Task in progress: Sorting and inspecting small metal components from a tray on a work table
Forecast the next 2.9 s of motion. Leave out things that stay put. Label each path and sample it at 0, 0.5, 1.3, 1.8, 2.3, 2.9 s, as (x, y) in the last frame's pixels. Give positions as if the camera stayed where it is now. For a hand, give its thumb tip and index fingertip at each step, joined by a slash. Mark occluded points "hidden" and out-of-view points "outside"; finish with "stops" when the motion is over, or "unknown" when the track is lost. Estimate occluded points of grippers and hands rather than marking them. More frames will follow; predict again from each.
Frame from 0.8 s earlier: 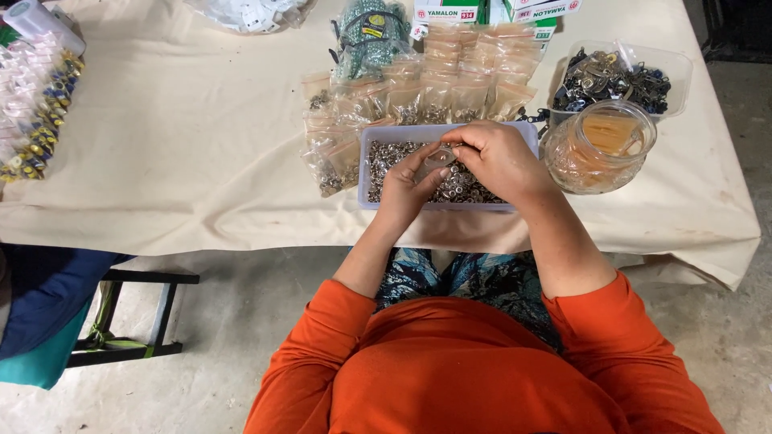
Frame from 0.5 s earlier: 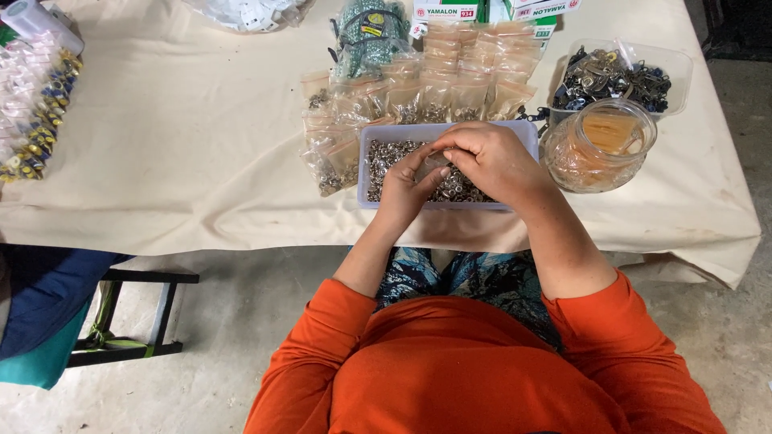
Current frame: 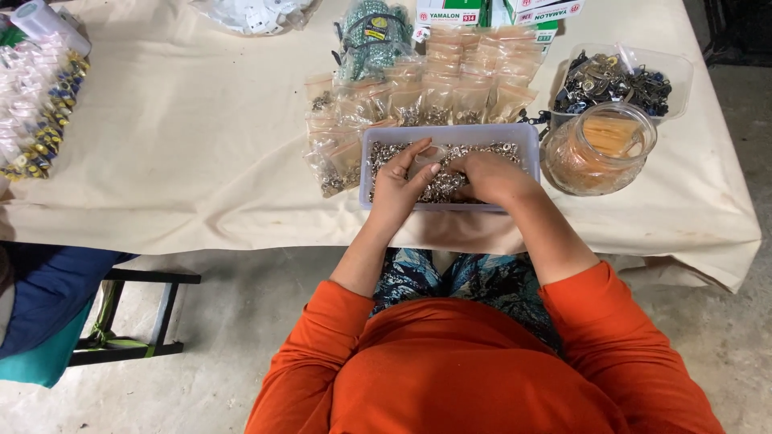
right hand: (457, 192)/(449, 175) (468, 145)/(461, 143) (444, 147)/(433, 147) (445, 153)/(435, 153) (443, 148)/(428, 143) (450, 199)/(436, 182)

